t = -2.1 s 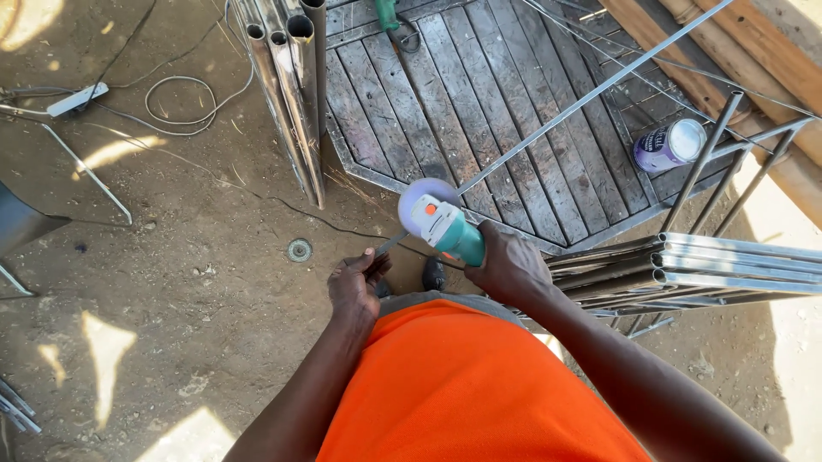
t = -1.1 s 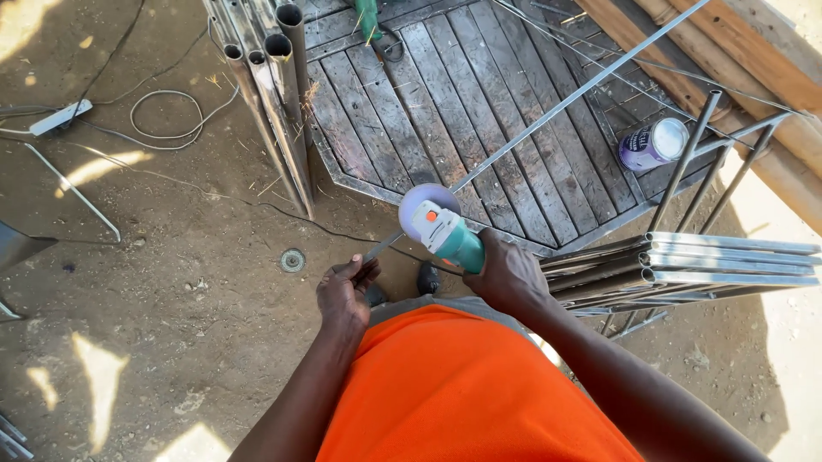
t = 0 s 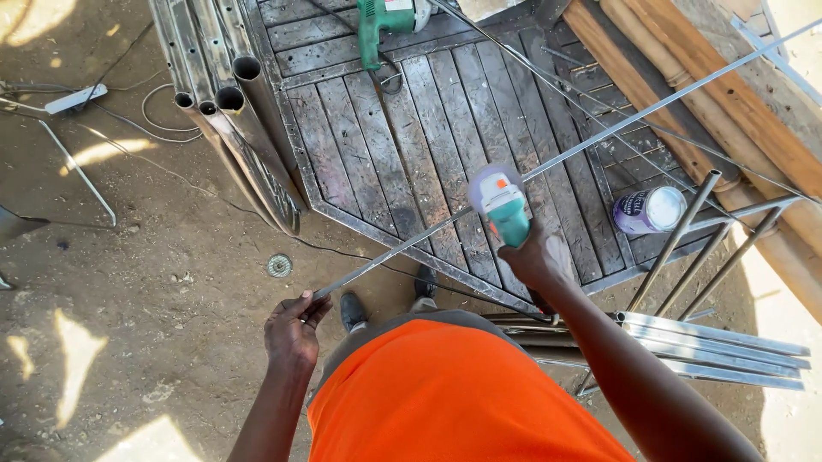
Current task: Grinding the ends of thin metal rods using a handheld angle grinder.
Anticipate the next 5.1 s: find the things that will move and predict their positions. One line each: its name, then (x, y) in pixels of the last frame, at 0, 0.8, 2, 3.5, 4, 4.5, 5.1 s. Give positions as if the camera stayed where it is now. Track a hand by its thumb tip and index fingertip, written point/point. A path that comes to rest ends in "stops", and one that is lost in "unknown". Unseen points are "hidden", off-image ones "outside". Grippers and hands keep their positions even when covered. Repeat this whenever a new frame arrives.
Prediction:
teal angle grinder with purple disc: (509, 218) (419, 261) (541, 201) (565, 286) (567, 281) (553, 259) (535, 263)
long thin flat metal rod: (565, 155) (530, 175) (570, 155) (608, 129) (659, 51) (24, 35) (104, 285)
left hand: (310, 293)/(306, 306) (316, 290)/(313, 298) (301, 302)/(297, 314) (556, 150)/(546, 153) (563, 104)/(552, 126) outside (12, 293)/(20, 294)
right hand: (493, 248)/(522, 228) (424, 304)/(445, 273) (522, 234)/(552, 224) (541, 297)/(547, 302) (537, 291)/(544, 296) (522, 273)/(532, 274) (512, 289)/(523, 281)

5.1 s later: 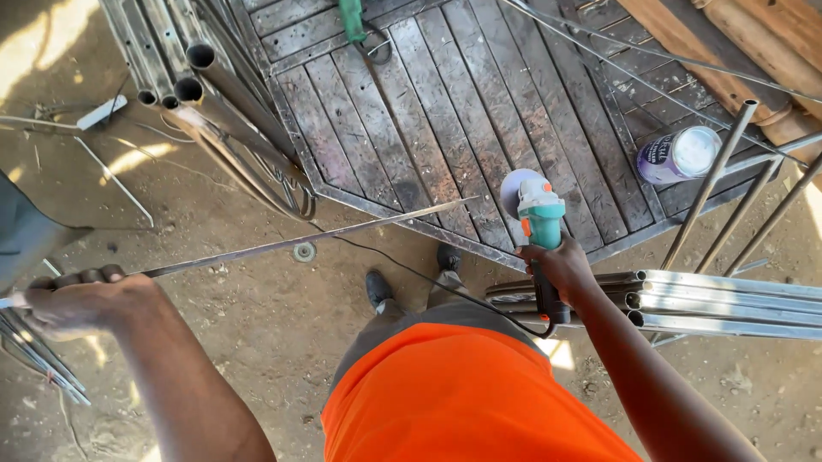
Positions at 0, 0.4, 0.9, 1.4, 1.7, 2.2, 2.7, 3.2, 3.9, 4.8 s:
teal angle grinder with purple disc: (543, 223) (520, 229) (505, 222) (483, 231) (464, 227) (497, 209) (487, 215) (479, 215) (466, 220) (471, 238)
long thin flat metal rod: (122, 278) (180, 304) (196, 302) (206, 303) (208, 305) (211, 305) (208, 306) (208, 306) (209, 309) (212, 318)
left hand: (42, 292)/(48, 292) (130, 319)/(152, 318) (148, 314)/(156, 307) (162, 316)/(165, 311) (164, 320)/(176, 308) (170, 320)/(183, 302) (165, 324)/(186, 313) (165, 322)/(189, 314) (170, 328)/(187, 318) (172, 337)/(193, 326)
right hand: (520, 253)/(532, 243) (502, 258)/(517, 243) (496, 248)/(514, 234) (480, 256)/(495, 239) (464, 254)/(479, 233) (488, 236)/(506, 221) (480, 242)/(498, 227) (474, 242)/(494, 224) (463, 248)/(484, 230) (458, 266)/(469, 258)

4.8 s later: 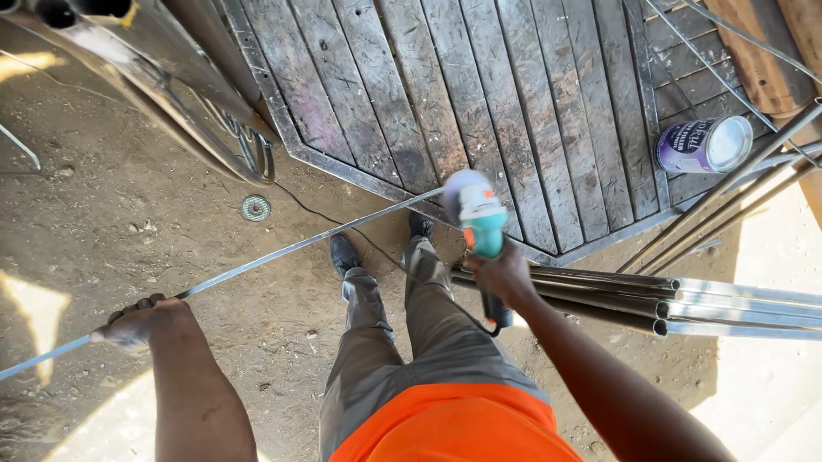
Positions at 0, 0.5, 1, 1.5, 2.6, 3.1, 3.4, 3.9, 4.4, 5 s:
teal angle grinder with purple disc: (483, 228) (483, 222) (469, 232) (456, 241) (510, 205) (396, 256) (483, 216) (552, 209) (545, 187) (431, 205)
long thin flat metal rod: (148, 313) (153, 315) (153, 321) (153, 326) (146, 324) (146, 320) (149, 325) (171, 316) (238, 262) (219, 268)
left hand: (93, 342)/(123, 327) (100, 350)/(127, 329) (101, 356)/(125, 335) (103, 359)/(128, 341) (84, 360)/(128, 335) (85, 352)/(131, 329) (92, 356)/(132, 332) (119, 346)/(157, 325) (190, 285)/(221, 262) (179, 272)/(216, 252)
right hand: (467, 261)/(477, 250) (461, 254)/(467, 250) (456, 266)/(460, 255) (446, 277)/(449, 261) (503, 238)/(524, 220) (412, 288)/(423, 254) (480, 251)/(501, 231) (526, 236)/(541, 225) (523, 218)/(543, 208) (442, 240)/(450, 213)

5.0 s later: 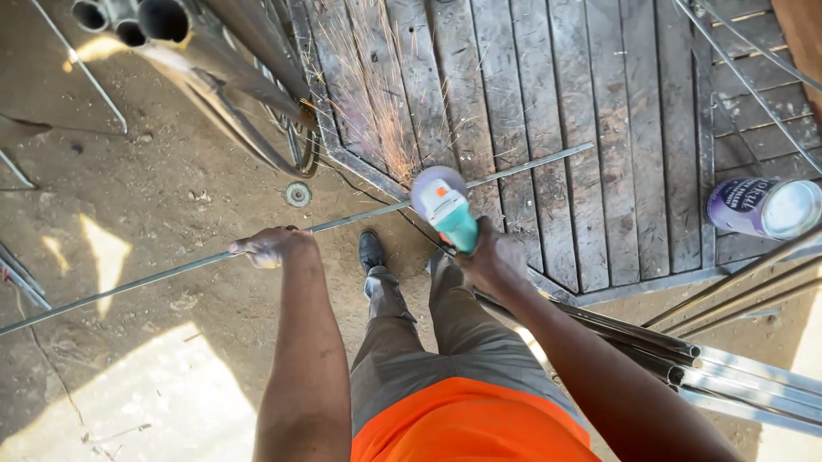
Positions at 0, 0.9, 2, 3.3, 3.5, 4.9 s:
teal angle grinder with purple disc: (455, 222) (599, 226) (645, 273) (607, 222) (604, 196) (532, 219)
long thin flat metal rod: (250, 248) (275, 230) (392, 178) (370, 231) (369, 237) (358, 247)
left hand: (216, 246)/(251, 234) (249, 227)/(263, 221) (420, 160)/(429, 164) (287, 258)/(274, 280) (282, 267)/(274, 284) (281, 271)/(275, 291)
right hand: (459, 258)/(473, 233) (558, 251)/(581, 250) (602, 289)/(614, 289) (570, 247)/(594, 237) (572, 222)/(592, 216) (515, 253)/(542, 237)

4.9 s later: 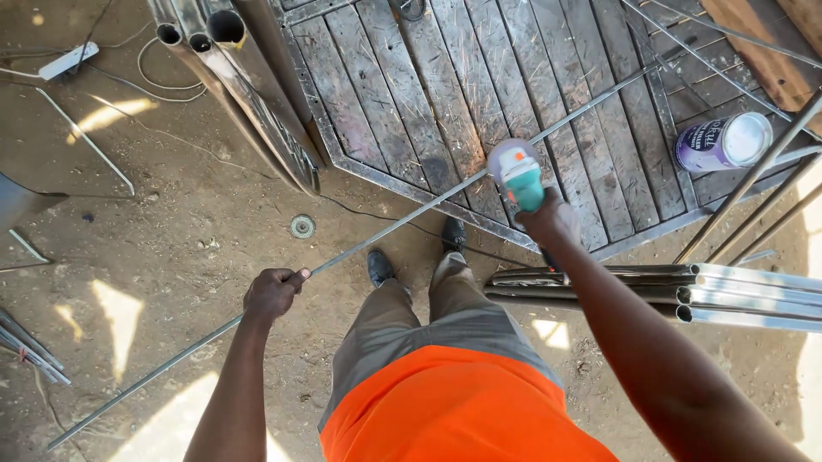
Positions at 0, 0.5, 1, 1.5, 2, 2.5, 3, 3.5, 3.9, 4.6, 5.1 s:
teal angle grinder with purple disc: (524, 185) (480, 204) (398, 259) (526, 178) (480, 207) (452, 222) (476, 197) (450, 221) (422, 239) (478, 249) (461, 249)
long thin flat metal rod: (372, 240) (373, 240) (372, 232) (375, 244) (369, 244) (362, 238) (365, 248) (368, 246) (362, 241) (384, 200) (398, 194)
left hand: (305, 271)/(302, 293) (318, 268)/(317, 288) (314, 277)/(320, 276) (311, 288)/(319, 286) (313, 285)/(322, 285) (314, 281)/(320, 281) (315, 285)/(322, 286) (320, 282)/(326, 283) (317, 275)/(321, 273) (321, 239)/(318, 238) (237, 279)/(233, 273)
right hand: (515, 218)/(536, 201) (487, 240)/(499, 215) (413, 290)/(421, 258) (515, 211)/(536, 192) (477, 242)/(494, 219) (461, 256)/(474, 231) (478, 235)/(494, 207) (455, 257)/(472, 229) (430, 277)/(447, 242) (457, 286)/(478, 273) (448, 289)/(468, 269)

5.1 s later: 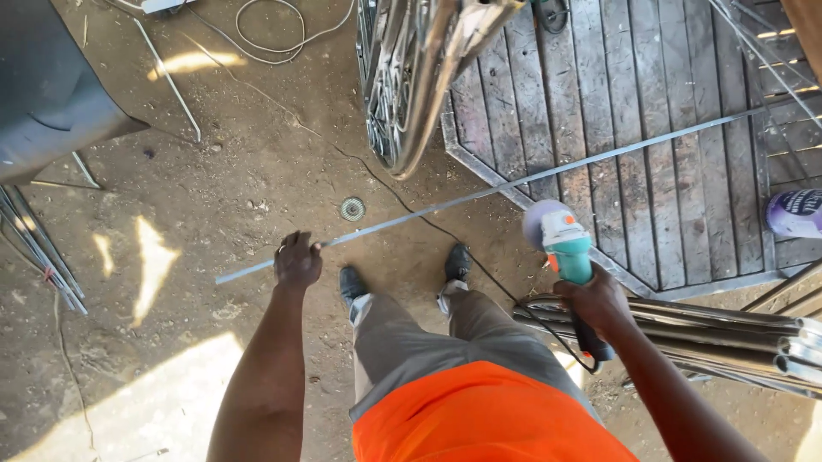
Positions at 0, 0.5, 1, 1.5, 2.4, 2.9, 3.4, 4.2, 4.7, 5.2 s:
teal angle grinder with purple disc: (570, 254) (542, 258) (511, 234) (404, 279) (531, 222) (473, 254) (365, 314) (397, 357) (416, 384) (411, 374)
long thin flat metal rod: (488, 193) (462, 205) (461, 215) (453, 220) (470, 222) (485, 222) (462, 226) (412, 260) (422, 285) (429, 285)
left hand: (317, 241)/(309, 235) (280, 267)/(279, 273) (274, 283)/(276, 288) (275, 288)/(279, 293) (266, 307)/(269, 310) (275, 311)/(279, 314) (261, 309)/(276, 302) (257, 319)/(267, 316) (262, 344)/(270, 345) (223, 384)/(240, 373)
right hand: (553, 290)/(570, 276) (510, 284)/(535, 278) (492, 267)/(519, 247) (400, 321)/(422, 290) (517, 256)/(550, 235) (470, 291)/(488, 265) (365, 353)/(388, 318) (360, 388)/(394, 377) (375, 415)/(406, 401) (377, 410)/(408, 395)

